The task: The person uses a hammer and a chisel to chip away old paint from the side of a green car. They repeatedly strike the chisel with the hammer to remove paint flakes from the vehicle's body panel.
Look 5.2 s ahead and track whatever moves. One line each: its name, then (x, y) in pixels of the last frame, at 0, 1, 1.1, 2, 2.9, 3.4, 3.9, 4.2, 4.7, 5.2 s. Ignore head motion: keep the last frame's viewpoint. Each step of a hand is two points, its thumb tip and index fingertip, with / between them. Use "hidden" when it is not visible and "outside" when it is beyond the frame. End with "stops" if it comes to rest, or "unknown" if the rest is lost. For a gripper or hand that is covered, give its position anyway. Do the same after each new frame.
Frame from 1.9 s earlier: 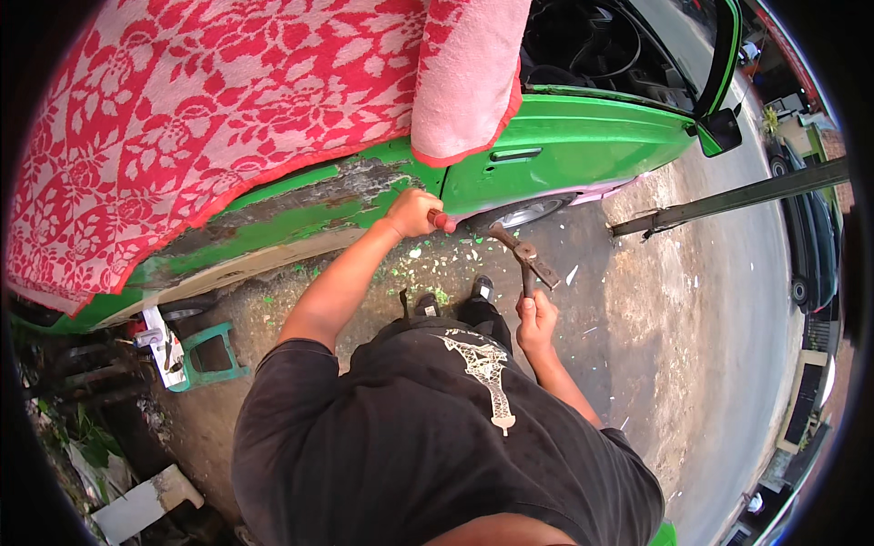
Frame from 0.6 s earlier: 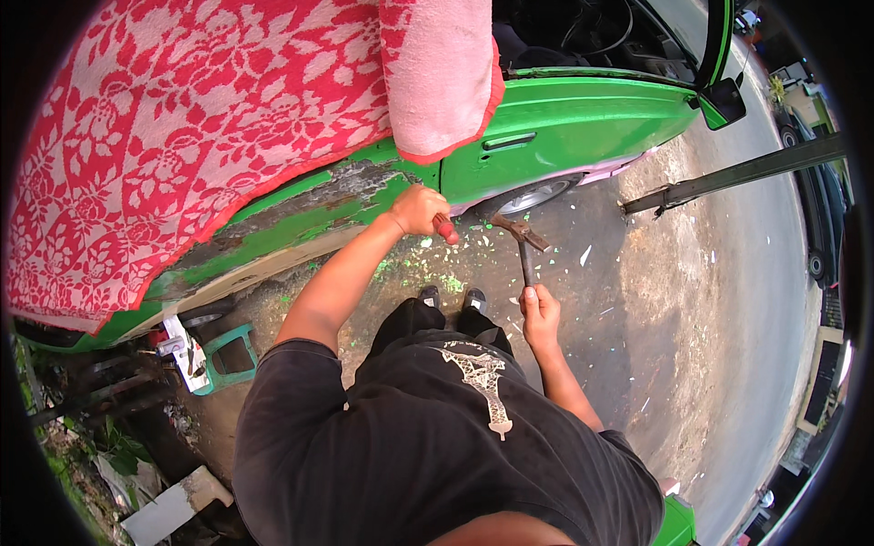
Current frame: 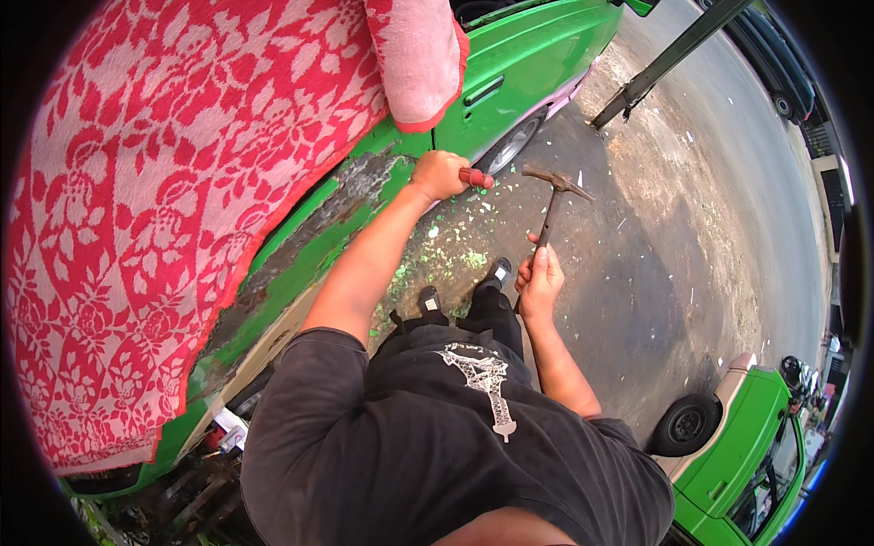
metal hammer: (546, 227) (542, 216) (560, 215) (567, 196) (561, 200) (546, 200) (549, 197) (568, 194) (560, 201) (559, 208)
red-handled chisel: (455, 173) (458, 160) (461, 165) (467, 153) (467, 163) (465, 163) (465, 163) (466, 162) (464, 172) (463, 173)
left hand: (470, 178)/(459, 178) (474, 163)/(469, 165) (475, 170)/(469, 170) (485, 157)/(472, 160) (476, 168)/(471, 169) (479, 164)/(470, 166) (478, 166)/(472, 168) (475, 165)/(472, 166) (474, 176)/(470, 176) (471, 179)/(469, 177)
right hand: (540, 248)/(530, 235) (541, 230)/(528, 226) (560, 230)/(545, 226) (567, 209)/(550, 205) (568, 213)/(551, 211) (551, 212)/(535, 211) (551, 210)/(535, 210) (566, 211)/(549, 208) (564, 215)/(547, 212) (564, 223)/(548, 219)

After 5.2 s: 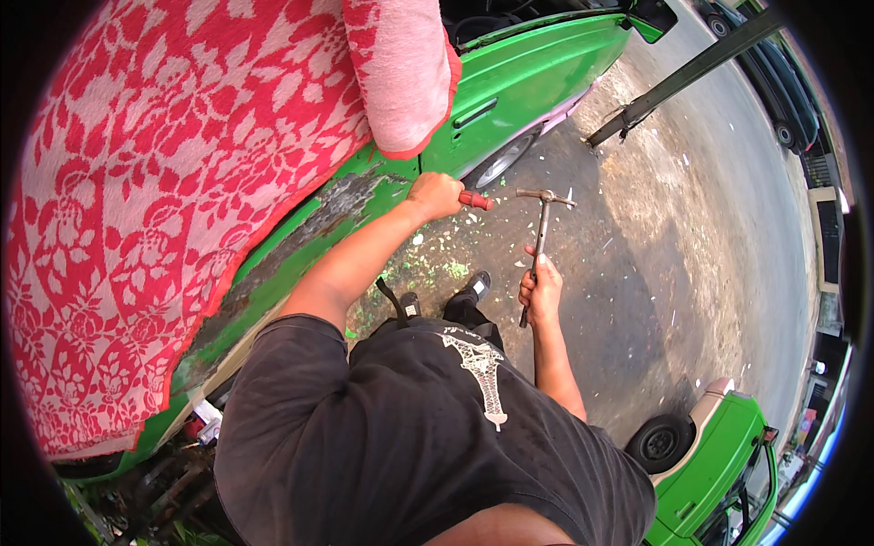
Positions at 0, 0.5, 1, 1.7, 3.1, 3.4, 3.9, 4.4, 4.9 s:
metal hammer: (541, 239) (523, 256) (522, 255) (552, 244) (534, 241) (536, 236) (550, 232) (523, 247) (520, 248)
right hand: (543, 254)/(528, 248) (527, 270)/(511, 264) (520, 271)/(505, 264) (549, 261)/(535, 252) (534, 254)/(515, 249) (525, 248)/(507, 246) (548, 244)/(531, 238) (527, 257)/(510, 255) (515, 258)/(504, 249)

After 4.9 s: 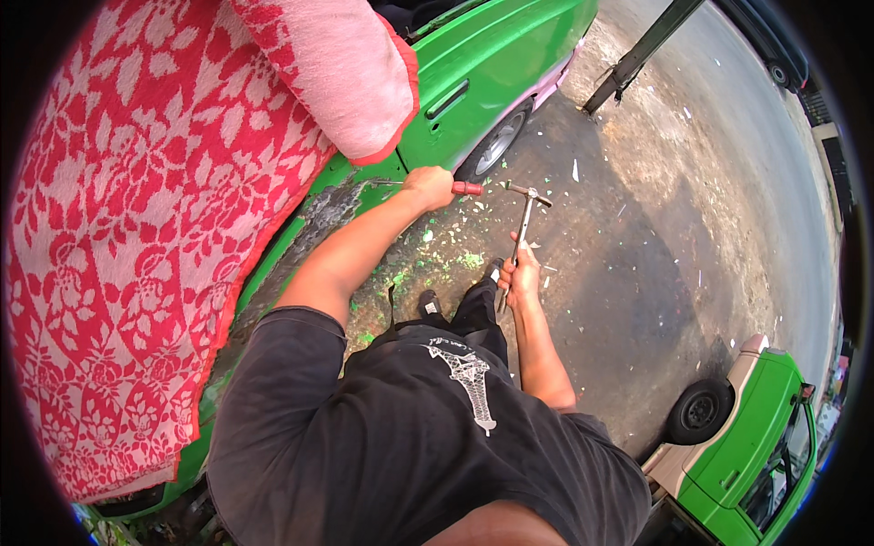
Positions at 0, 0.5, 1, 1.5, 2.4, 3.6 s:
metal hammer: (522, 232) (526, 237) (516, 229) (554, 225) (531, 244) (545, 227)
right hand: (517, 244)/(505, 236) (528, 248)/(517, 238) (519, 239)/(506, 232) (554, 238)/(543, 226) (534, 256)/(522, 246) (547, 242)/(534, 232)

